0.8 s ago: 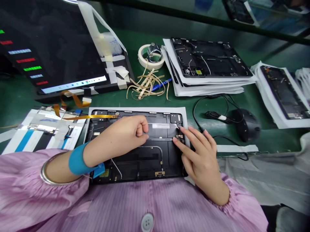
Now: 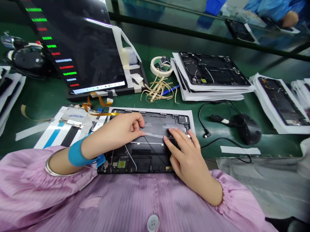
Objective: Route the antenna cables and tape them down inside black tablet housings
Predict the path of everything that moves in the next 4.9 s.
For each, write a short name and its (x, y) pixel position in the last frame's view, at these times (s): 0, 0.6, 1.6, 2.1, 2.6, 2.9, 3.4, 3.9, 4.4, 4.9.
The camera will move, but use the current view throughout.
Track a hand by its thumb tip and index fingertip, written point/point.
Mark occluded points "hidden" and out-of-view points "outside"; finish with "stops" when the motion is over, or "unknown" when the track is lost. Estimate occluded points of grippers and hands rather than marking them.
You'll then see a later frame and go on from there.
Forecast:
thin black adhesive cable strip: hidden (141, 152) (141, 152) (141, 152) (141, 152) (143, 154) (145, 154) (144, 149) (173, 146) (191, 156)
left hand: (146, 132)/(143, 128) (139, 130)/(139, 127) (135, 128)/(138, 126) (135, 129)/(137, 126) (132, 125)/(134, 125) (133, 149)/(134, 147) (138, 174)/(136, 176) (133, 147)/(131, 152) (184, 145)/(189, 139) (191, 155)/(194, 158)
right hand: (173, 151)/(164, 139) (158, 157)/(144, 150) (159, 157)/(142, 150) (156, 157)/(141, 141) (153, 150)/(149, 138) (151, 154)/(153, 155) (158, 149)/(156, 147) (156, 148)/(152, 142) (177, 148)/(179, 150) (201, 163)/(199, 164)

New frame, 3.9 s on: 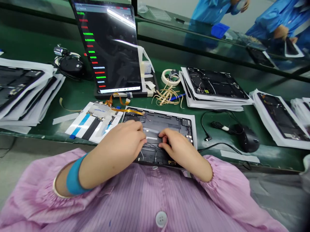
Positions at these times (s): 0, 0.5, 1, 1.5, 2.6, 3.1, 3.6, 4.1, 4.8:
thin black adhesive cable strip: (153, 144) (179, 142) (194, 151) (184, 149) (180, 152) (211, 195) (198, 182) (179, 145) (168, 144)
tan backing paper strip: hidden hidden hidden hidden hidden (170, 143) (168, 92) hidden hidden
left hand: (146, 139)/(142, 144) (189, 139)/(193, 135) (194, 148)/(197, 152) (185, 150)/(186, 150) (181, 148)/(181, 155) (156, 125)/(154, 129) (169, 87)/(164, 91) (178, 137)/(186, 142) (168, 161)/(166, 159)
right hand: (163, 145)/(160, 139) (182, 142)/(183, 145) (202, 154)/(200, 156) (190, 151)/(186, 150) (186, 152)/(182, 154) (225, 204)/(225, 207) (216, 192)/(219, 198) (198, 144)/(189, 142) (179, 150)/(181, 151)

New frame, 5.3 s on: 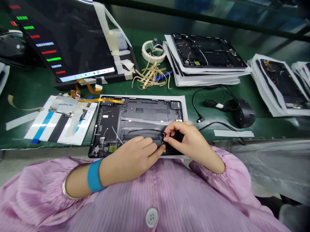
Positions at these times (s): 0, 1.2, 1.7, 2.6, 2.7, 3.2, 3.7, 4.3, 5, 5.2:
left hand: (155, 156)/(165, 147) (159, 158)/(163, 147) (160, 158)/(162, 148) (158, 158)/(163, 146) (157, 157)/(163, 148) (159, 160)/(165, 149) (135, 129)/(139, 123) (137, 126)/(139, 123) (136, 127)/(136, 124) (136, 127)/(136, 125)
right hand: (166, 137)/(167, 137) (166, 137)/(166, 137) (166, 137)/(165, 137) (167, 132)/(161, 133) (167, 132)/(161, 133) (168, 131)/(160, 130) (172, 134)/(165, 130) (169, 142)/(161, 135) (167, 140)/(160, 131) (167, 140)/(158, 131)

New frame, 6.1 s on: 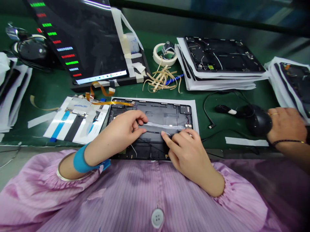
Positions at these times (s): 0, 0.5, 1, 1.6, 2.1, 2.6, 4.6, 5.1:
black tablet housing on white sheet: (223, 55) (223, 55) (223, 55) (223, 55) (223, 55) (223, 55) (223, 55) (230, 51)
thin black adhesive cable strip: (154, 132) (151, 132) (147, 131) (142, 130) (141, 131) (154, 133) hidden hidden
left hand: (145, 129)/(146, 124) (142, 129)/(147, 124) (141, 129)/(147, 126) (135, 128)/(138, 124) (134, 128)/(136, 126) (110, 152)/(106, 164) unknown
right hand: (170, 146)/(161, 134) (166, 145)/(157, 133) (159, 144)/(149, 132) (154, 143)/(144, 131) (149, 142)/(139, 131) (195, 122)/(195, 117) (213, 85)/(212, 80) (212, 59)/(218, 50)

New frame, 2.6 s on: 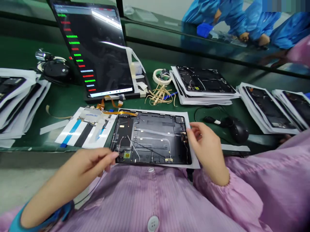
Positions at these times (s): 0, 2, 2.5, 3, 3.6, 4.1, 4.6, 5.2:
black tablet housing on white sheet: (151, 137) outside stops
black tablet housing on white sheet: (204, 80) (204, 80) (209, 77) (208, 79) (204, 84) (207, 100) (207, 101) (216, 98)
right hand: (188, 129)/(188, 125) (199, 101)/(198, 98) (196, 84)/(200, 78) (193, 95)/(195, 88) (186, 121)/(196, 99) (179, 131)/(185, 112) (178, 132)/(184, 113) (275, 101)/(287, 110)

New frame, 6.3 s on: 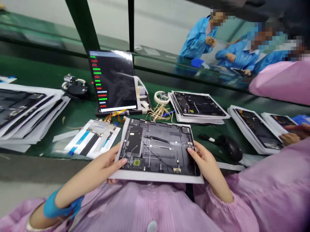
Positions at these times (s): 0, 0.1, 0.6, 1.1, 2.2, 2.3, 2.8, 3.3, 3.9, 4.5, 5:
thin black adhesive cable strip: (157, 139) (157, 138) (154, 139) (172, 133) (183, 146) (182, 146) (201, 153) (173, 150) (168, 141) (168, 142) (170, 143)
left hand: (128, 161)/(131, 145) (128, 160)/(129, 142) (147, 164)/(151, 157) (162, 151)/(166, 144) (182, 145)/(184, 154) (180, 142)/(182, 148) (164, 116)/(164, 119) (182, 141)/(174, 146) (160, 136)/(161, 139) (156, 135)/(158, 138) (161, 138)/(158, 136)
right hand: (189, 148)/(186, 139) (184, 148)/(183, 141) (163, 141)/(160, 140) (176, 133)/(178, 139) (185, 147)/(181, 145) (185, 148)/(181, 145) (218, 160)/(218, 162) (179, 158)/(174, 148) (163, 164)/(156, 153) (185, 148)/(182, 143) (184, 152)/(182, 144)

